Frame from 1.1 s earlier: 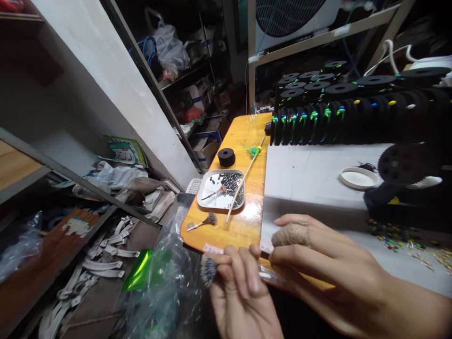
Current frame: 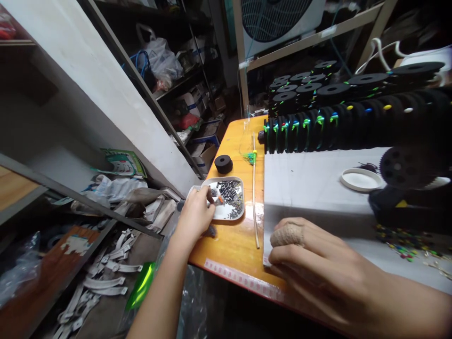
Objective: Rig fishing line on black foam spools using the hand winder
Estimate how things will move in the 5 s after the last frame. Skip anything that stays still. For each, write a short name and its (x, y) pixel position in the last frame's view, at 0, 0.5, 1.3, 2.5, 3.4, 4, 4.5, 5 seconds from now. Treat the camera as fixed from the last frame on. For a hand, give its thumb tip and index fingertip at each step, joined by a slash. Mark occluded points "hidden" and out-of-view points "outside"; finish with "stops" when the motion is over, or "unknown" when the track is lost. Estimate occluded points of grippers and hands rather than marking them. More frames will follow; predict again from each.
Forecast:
large bundle of grey line stoppers: (210, 195) (202, 187) (217, 210) (226, 270) (231, 296) (224, 298) (217, 299) (209, 306)
bundle of orange line stoppers: (220, 200) (207, 190) hidden (206, 193) stops
left hand: (209, 203)/(214, 200) (203, 193)/(206, 193) (217, 211)/(219, 210) (265, 273)/(262, 275) (266, 270)/(262, 278) (242, 283)/(244, 288) (257, 277)/(257, 281) (241, 279)/(233, 268)
right hand: (283, 263)/(272, 269) (281, 266)/(271, 268) (275, 261)/(266, 264) (280, 275)/(279, 281) (276, 278)/(267, 278) (270, 296)/(263, 292) (276, 187)/(253, 187) (279, 303)/(269, 303)

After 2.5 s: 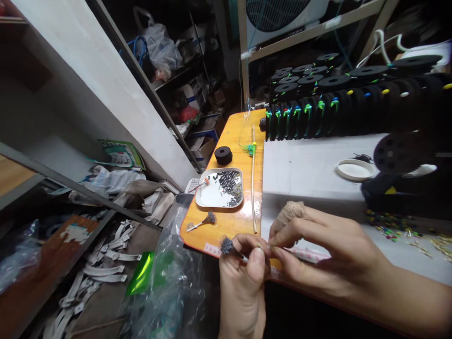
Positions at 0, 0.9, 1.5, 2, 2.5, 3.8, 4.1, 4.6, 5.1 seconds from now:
large bundle of grey line stoppers: (227, 247) (231, 271) (224, 272) (218, 272) (211, 278) (218, 265) (217, 262) (233, 256) (215, 263)
left hand: (264, 247)/(260, 251) (263, 248)/(260, 254) (243, 254)/(243, 260) (256, 251)/(255, 258) (240, 254)/(232, 247) (226, 260)/(238, 276) (225, 259)/(239, 274) (242, 256)/(250, 259) (228, 258)/(234, 252)
right hand: (277, 249)/(276, 254) (273, 252)/(265, 251) (268, 265)/(261, 262) (277, 168)/(255, 168) (276, 270)/(266, 273) (267, 254)/(260, 255) (267, 252)/(261, 255) (266, 253)/(257, 256) (270, 261)/(264, 266)

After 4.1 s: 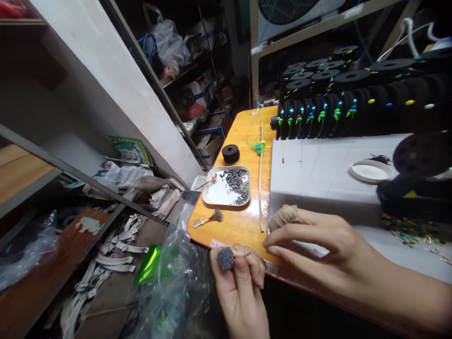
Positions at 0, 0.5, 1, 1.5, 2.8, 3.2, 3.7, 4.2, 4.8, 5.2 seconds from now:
large bundle of grey line stoppers: (225, 258) (240, 253) (224, 258) (208, 168) (223, 188) (229, 184) (250, 236) (233, 260) (227, 266) (228, 272)
bundle of orange line stoppers: (213, 179) (213, 179) (213, 179) hidden (190, 225) (216, 225) (261, 225) (240, 245) (234, 250) (234, 255)
left hand: (233, 255)/(247, 271) (250, 253)/(258, 257) (236, 255)/(241, 249) (217, 176)/(211, 173) (226, 190)/(226, 192) (237, 185)/(231, 187) (269, 229)/(270, 226) (251, 246)/(258, 256) (246, 250)/(251, 264) (249, 253)/(250, 255)
right hand: (276, 251)/(269, 253) (274, 252)/(265, 254) (278, 259)/(273, 264) (283, 251)/(275, 257) (275, 223)/(272, 227) (274, 223)/(270, 226) (276, 223)/(270, 225) (279, 241)/(272, 245) (276, 249)/(269, 251) (276, 258)/(269, 261)

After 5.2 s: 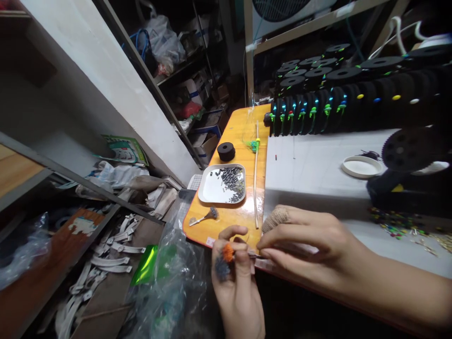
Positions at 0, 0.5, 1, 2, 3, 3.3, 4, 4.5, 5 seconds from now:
large bundle of grey line stoppers: (222, 269) (183, 209) (199, 216) (208, 228) (228, 251) (221, 258) (235, 252) (215, 251) (253, 251)
bundle of orange line stoppers: (228, 252) (190, 200) (206, 213) (227, 230) stops
left hand: (243, 250)/(244, 251) (190, 206)/(190, 207) (201, 218)/(206, 222) (217, 230)/(214, 210) (242, 249)/(244, 249) (232, 254)/(243, 269) (247, 251)/(238, 244) (225, 247)/(236, 262) (262, 249)/(243, 232)
right hand: (269, 253)/(262, 257) (275, 239)/(270, 244) (280, 236)/(272, 243) (273, 233)/(270, 236) (271, 245)/(265, 251) (268, 248)/(262, 250) (271, 255)/(258, 254) (276, 240)/(275, 246) (272, 249)/(264, 254)

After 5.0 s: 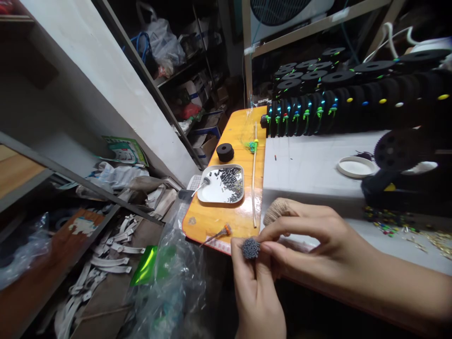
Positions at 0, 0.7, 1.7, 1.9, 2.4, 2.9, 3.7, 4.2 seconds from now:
large bundle of grey line stoppers: (250, 249) (241, 257) (248, 266) (212, 276) (202, 161) (211, 161) (226, 236) (224, 243)
left hand: (259, 246)/(241, 231) (254, 250)/(251, 252) (251, 249)/(243, 249) (230, 248)/(221, 244) (200, 164)/(208, 167) (220, 170)/(217, 170) (249, 239)/(244, 232) (253, 240)/(251, 233)
right hand: (267, 245)/(260, 250) (266, 228)/(265, 236) (274, 260)/(265, 270) (275, 250)/(270, 264) (275, 234)/(267, 241) (273, 231)/(266, 240) (274, 242)/(281, 253) (278, 247)/(286, 256)

